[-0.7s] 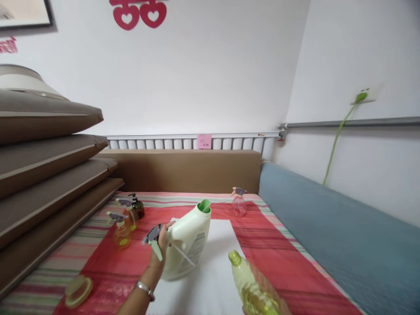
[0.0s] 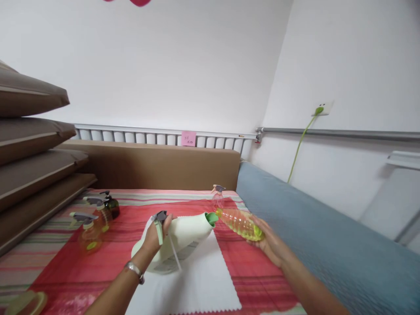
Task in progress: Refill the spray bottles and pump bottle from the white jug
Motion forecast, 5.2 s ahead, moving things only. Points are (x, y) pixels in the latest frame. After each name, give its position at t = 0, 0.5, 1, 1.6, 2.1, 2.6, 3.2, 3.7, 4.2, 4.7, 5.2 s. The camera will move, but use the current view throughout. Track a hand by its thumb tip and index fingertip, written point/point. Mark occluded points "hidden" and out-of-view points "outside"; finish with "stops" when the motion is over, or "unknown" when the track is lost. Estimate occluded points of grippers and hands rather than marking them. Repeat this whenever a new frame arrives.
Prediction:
white jug with green spout: hidden hidden (183, 240) (183, 243) (159, 243) (156, 237) stops
yellow spray bottle body: (241, 226) (240, 217) (225, 210) (213, 210) (216, 222) (202, 250) (181, 293) (167, 294) (164, 301) (162, 304) outside
grey spray head with green trigger: hidden hidden (170, 222) (168, 225) (118, 238) (87, 251) (77, 262) (113, 278) (101, 283) (99, 282) (103, 277)
right hand: (251, 219)/(248, 215) (241, 207)/(247, 204) (224, 212)/(225, 198) (214, 215)/(209, 198) (223, 216)/(220, 211) unknown

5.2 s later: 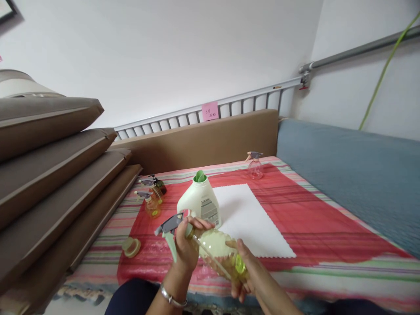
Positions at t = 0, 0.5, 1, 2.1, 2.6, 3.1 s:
yellow spray bottle body: (220, 254) (216, 257) (214, 260) (209, 260) stops
grey spray head with green trigger: (169, 227) (164, 223) stops
left hand: (187, 217)/(198, 228) (178, 212)/(192, 222) (179, 211)/(192, 225) (177, 213)/(189, 225) stops
right hand: (233, 237)/(225, 239) (227, 270)/(218, 244) (231, 246)/(208, 261) (223, 275)/(223, 242) (222, 260)/(211, 253) (224, 255)/(205, 261)

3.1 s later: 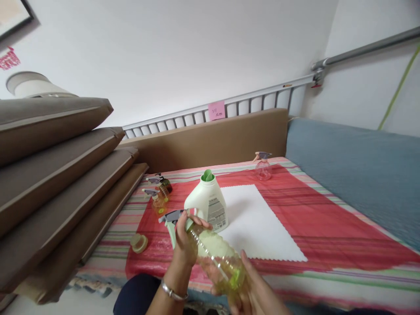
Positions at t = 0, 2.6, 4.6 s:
yellow spray bottle body: (219, 260) (151, 219) (151, 219)
grey spray head with green trigger: (171, 219) (142, 204) (142, 204)

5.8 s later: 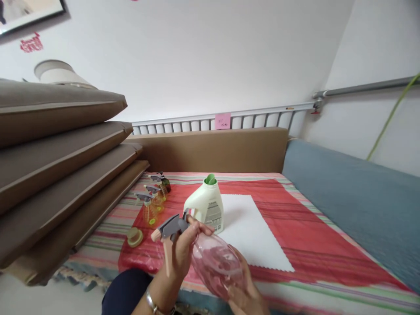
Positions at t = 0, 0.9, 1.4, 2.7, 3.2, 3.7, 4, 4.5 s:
white jug with green spout: (207, 205) (207, 205) (207, 205) (207, 205) (207, 211) (218, 208) (224, 208) (225, 208)
pink spray bottle body: (217, 265) (231, 278) (229, 280) hidden (258, 259) (281, 218) (294, 195) (280, 182)
grey spray head with pink trigger: (171, 229) (187, 233) (190, 231) (149, 205) (177, 203) (195, 196) (207, 192) (208, 192)
left hand: (198, 224)/(201, 234) (201, 223)/(204, 239) (201, 223)/(206, 239) (167, 195)/(175, 201) (183, 195)/(188, 195) (204, 194)/(205, 192) (214, 191)/(216, 192) (216, 193)/(217, 193)
right hand: (237, 282)/(223, 252) (244, 278)/(221, 252) (244, 272)/(221, 256) unknown

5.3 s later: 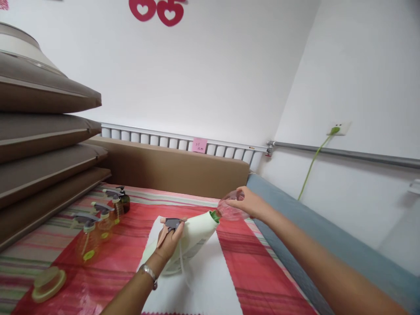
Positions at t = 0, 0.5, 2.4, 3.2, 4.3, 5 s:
white jug with green spout: (187, 241) (186, 241) (165, 242) (165, 242) (190, 259) (228, 257)
pink spray bottle body: (232, 207) (209, 203) outside outside (99, 311) (165, 248)
grey spray head with pink trigger: (171, 225) (168, 226) hidden (57, 289) (57, 284) (168, 218)
right hand: (226, 200)/(234, 192) (207, 213)/(209, 194) (209, 306)/(196, 302) (173, 289)/(157, 287) (191, 252)/(195, 275) (225, 266)/(232, 287)

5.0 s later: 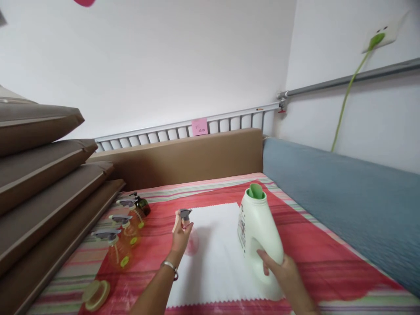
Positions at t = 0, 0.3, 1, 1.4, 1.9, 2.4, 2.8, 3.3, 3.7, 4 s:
left hand: (192, 222)/(188, 217) (195, 225)/(189, 214) (152, 282)/(156, 286) (147, 286)/(142, 255) (150, 237)/(138, 216) (151, 227)/(145, 208) (156, 232)/(150, 211) (164, 239)/(162, 218) (154, 229)/(167, 220) (139, 226)/(158, 217)
right hand: (257, 251)/(271, 271) (259, 256)/(261, 257) unknown

